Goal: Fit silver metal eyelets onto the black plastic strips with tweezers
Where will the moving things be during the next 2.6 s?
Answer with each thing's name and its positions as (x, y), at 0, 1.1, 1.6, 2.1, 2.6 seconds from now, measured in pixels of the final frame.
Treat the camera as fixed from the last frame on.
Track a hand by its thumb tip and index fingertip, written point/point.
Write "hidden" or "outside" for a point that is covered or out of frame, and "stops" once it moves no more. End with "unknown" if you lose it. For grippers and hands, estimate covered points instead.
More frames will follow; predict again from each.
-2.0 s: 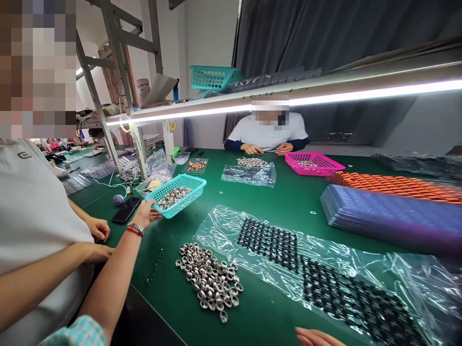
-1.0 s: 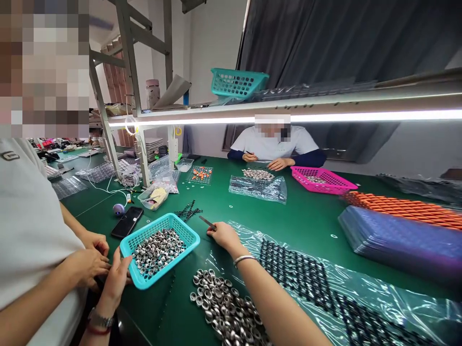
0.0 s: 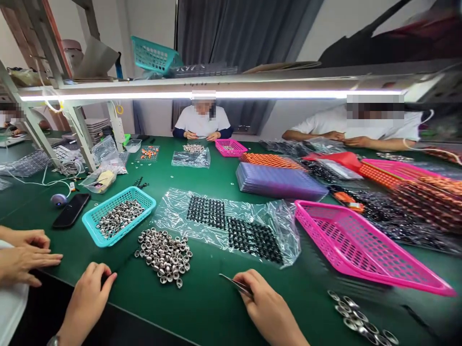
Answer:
metal tweezers: (236, 284) (275, 297) (313, 320) (282, 311) (278, 317)
left hand: (113, 273)/(109, 281) (199, 300)/(203, 303) (206, 302)/(206, 304) (185, 263)/(190, 265) (190, 269)/(194, 274)
right hand: (242, 288)/(235, 290) (251, 287)/(247, 292) (290, 296)/(277, 311) (246, 298)/(248, 303) (241, 301)/(242, 307)

